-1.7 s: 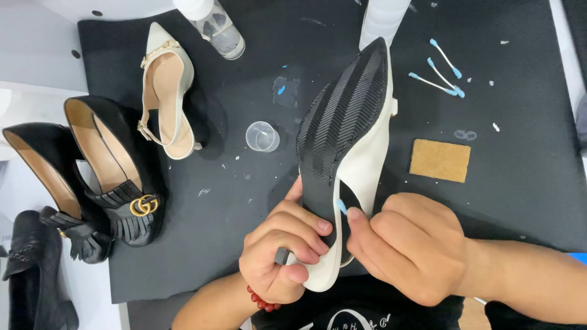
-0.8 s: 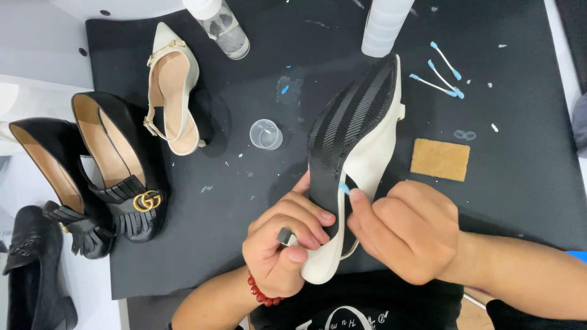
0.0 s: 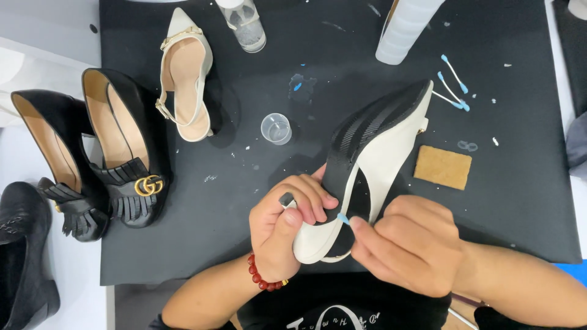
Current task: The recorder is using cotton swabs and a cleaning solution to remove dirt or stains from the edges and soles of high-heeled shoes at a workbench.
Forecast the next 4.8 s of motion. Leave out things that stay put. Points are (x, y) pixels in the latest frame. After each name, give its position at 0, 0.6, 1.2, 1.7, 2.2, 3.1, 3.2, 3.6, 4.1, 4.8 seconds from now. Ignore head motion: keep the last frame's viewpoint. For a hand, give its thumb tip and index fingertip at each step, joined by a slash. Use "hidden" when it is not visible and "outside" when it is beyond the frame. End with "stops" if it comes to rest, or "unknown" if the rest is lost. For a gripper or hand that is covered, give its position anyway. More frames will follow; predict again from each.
white slingback high-heeled shoe: (360, 167) (360, 167) (350, 163) (341, 160) (347, 164) (349, 173) (349, 174) (346, 177) (343, 177) (352, 169)
blue-tipped cotton swab: (346, 220) (361, 190) (354, 178) (352, 167) (347, 215) (336, 251) (346, 237) (339, 243) (349, 232) (351, 245)
left hand: (292, 211)/(309, 222) (305, 222)/(320, 227) (325, 226)/(330, 228) (347, 232)/(341, 224) (291, 218)/(311, 220) (307, 199)/(322, 210) (308, 195)/(325, 209) (314, 193)/(329, 205) (313, 193)/(328, 205) (299, 213)/(317, 221)
right hand: (356, 228)/(358, 221) (371, 198)/(370, 192) (366, 191)/(361, 178) (366, 194)/(357, 168) (362, 216)/(359, 211) (351, 254)/(344, 243) (360, 237)/(352, 229) (357, 249)/(347, 237) (359, 232)/(357, 226) (362, 244)/(354, 231)

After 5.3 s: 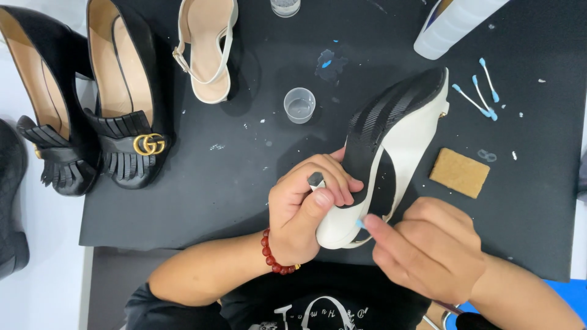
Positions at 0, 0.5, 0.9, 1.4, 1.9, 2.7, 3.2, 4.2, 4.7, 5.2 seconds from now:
white slingback high-heeled shoe: (381, 154) (363, 154) (358, 152) (360, 151) (357, 148) (356, 150) (360, 146) (354, 141) (373, 139) (389, 137)
blue-tipped cotton swab: (362, 224) (378, 225) (365, 215) (365, 225) (358, 237) (366, 217) (357, 233) (345, 230) (366, 219) (384, 183)
left hand: (326, 191)/(339, 201) (324, 179)/(335, 192) (317, 178)/(331, 191) (324, 182)/(336, 192) (329, 181)/(337, 192) (326, 177)/(336, 188) (325, 179)/(335, 188) (332, 174)/(337, 180) (324, 186)/(334, 192) (331, 222)/(334, 217)
right hand: (380, 230)/(374, 216) (387, 236)/(385, 224) (369, 212)/(376, 205) (373, 220)/(375, 215) (369, 230)/(370, 228) (376, 211)/(378, 209) (366, 228)/(370, 226) (357, 230)/(359, 229) (374, 218)/(380, 216) (394, 188)/(400, 184)

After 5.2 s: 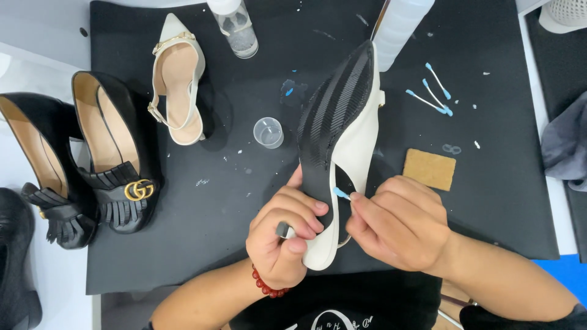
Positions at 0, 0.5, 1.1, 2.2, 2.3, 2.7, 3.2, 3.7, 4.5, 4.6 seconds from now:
white slingback high-heeled shoe: (339, 154) (340, 153) (335, 152) (341, 162) (342, 164) (331, 167) (329, 178) (303, 249) (318, 302) (338, 303)
blue-tipped cotton swab: (346, 195) (347, 212) (346, 187) (338, 202) (338, 212) (329, 241) (334, 237) (374, 317) outside outside
left hand: (296, 238)/(307, 233) (312, 260)/(313, 245) (327, 265)/(322, 246) (294, 234)/(307, 231) (291, 235)/(304, 229) (285, 211)/(302, 214) (291, 200)/(310, 206) (320, 288)/(331, 272) (317, 324)/(330, 308) (313, 310)/(329, 295)
right hand: (358, 198)/(358, 194) (357, 212)/(361, 211) (358, 198)/(359, 186) (349, 217)/(352, 205) (351, 216)/(352, 212) (338, 243)/(337, 240) (343, 236)/(346, 238) (387, 322)/outside outside outside

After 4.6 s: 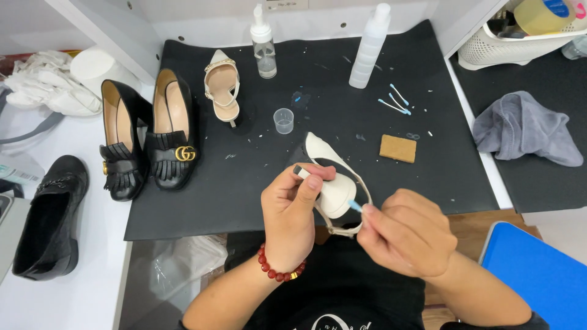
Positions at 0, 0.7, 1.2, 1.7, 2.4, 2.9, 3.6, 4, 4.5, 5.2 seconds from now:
white slingback high-heeled shoe: (332, 176) (336, 191) (325, 186) (351, 172) (350, 145) (336, 145) (327, 148) (331, 147) (338, 176) (327, 162)
blue-tipped cotton swab: (359, 208) (363, 154) (410, 151) (429, 163) stops
gray cleaning cloth: (523, 129) (523, 129) (523, 129) (526, 127) (509, 246) (359, 195) (362, 176) (360, 190) (397, 188) (366, 201)
left hand: (315, 178)/(326, 175) (291, 155)/(308, 166) (283, 152)/(299, 169) (320, 158)/(328, 167) (341, 143)/(326, 146) (326, 152)/(309, 159) (323, 157)/(308, 168) (323, 155)/(309, 163) (374, 210)/(349, 213) (327, 178)/(306, 181)
right hand: (367, 207)/(368, 205) (369, 161)/(363, 163) (412, 155)/(413, 153) (521, 126)/(534, 118) (488, 236)/(484, 223) (322, 206)/(331, 193) (324, 191)/(343, 168) (321, 206)/(332, 187) (377, 224)/(381, 202) (326, 218)/(330, 205)

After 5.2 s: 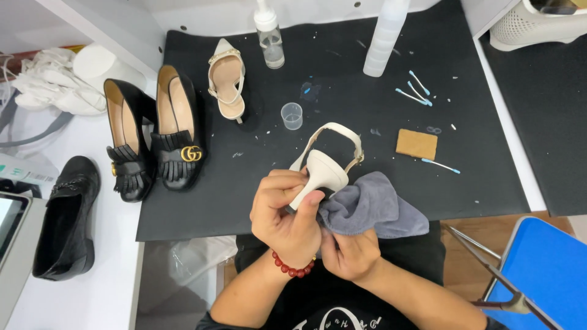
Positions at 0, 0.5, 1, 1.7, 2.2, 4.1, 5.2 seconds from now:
white slingback high-heeled shoe: (326, 172) (333, 172) (352, 192) (321, 243) (298, 289) (343, 183) (347, 180)
blue-tipped cotton swab: (441, 166) (441, 166) (441, 166) (441, 166) (441, 166) (441, 166) (306, 89)
gray cleaning cloth: (371, 206) (376, 207) (410, 196) (373, 230) (348, 231) (583, 139) (520, 124)
left hand: (325, 190)/(303, 193) (321, 183)/(307, 190) (372, 225)/(347, 219) (325, 209)/(320, 213) (312, 208)/(307, 217) (318, 118)/(328, 134) (332, 125)/(341, 130)
right hand: (328, 225)/(332, 212) (325, 235)/(337, 211) (379, 236)/(405, 205) (374, 265)/(360, 262) (339, 280)/(316, 275) outside (312, 91)/(310, 88)

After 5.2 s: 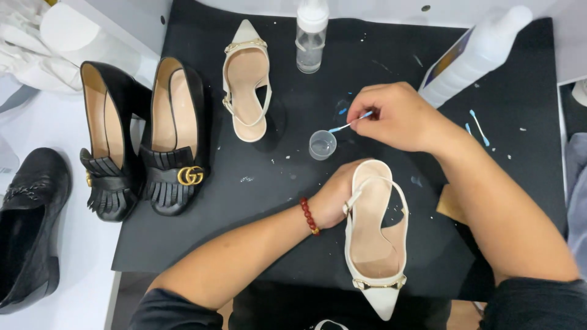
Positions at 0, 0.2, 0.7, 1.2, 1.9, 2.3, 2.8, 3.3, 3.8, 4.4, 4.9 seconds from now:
white slingback high-heeled shoe: (376, 237) (370, 237) (372, 234) (380, 244) (380, 244) (380, 244) (380, 244) (380, 244) (384, 253) (402, 243) (396, 242)
blue-tipped cotton swab: (351, 122) (358, 121) (393, 137) (422, 119) (377, 169) (368, 188) (401, 164) (423, 147) (420, 160) (452, 218) (423, 225)
small clear plastic cup: (322, 145) (322, 145) (322, 145) (322, 145) (360, 178) (359, 188) (364, 184) (318, 144) stops
left hand: (372, 168)/(381, 176) (366, 166)/(374, 177) (368, 163)/(376, 179) (363, 158)/(376, 133) (365, 169)/(374, 161) (373, 181)/(367, 183) (372, 184)/(373, 182) (328, 166)/(334, 112) (356, 196)/(363, 178) (368, 175)/(408, 187) (366, 179)/(402, 193)
right hand: (359, 127)/(356, 121) (364, 127)/(362, 123) (400, 140)/(398, 136) (430, 122)/(428, 117) (392, 185)/(396, 173) (384, 194)/(388, 186) (390, 193)/(390, 184) (434, 149)/(434, 150) (431, 166)/(426, 155) (454, 215)/(461, 206) (431, 219)/(447, 219)

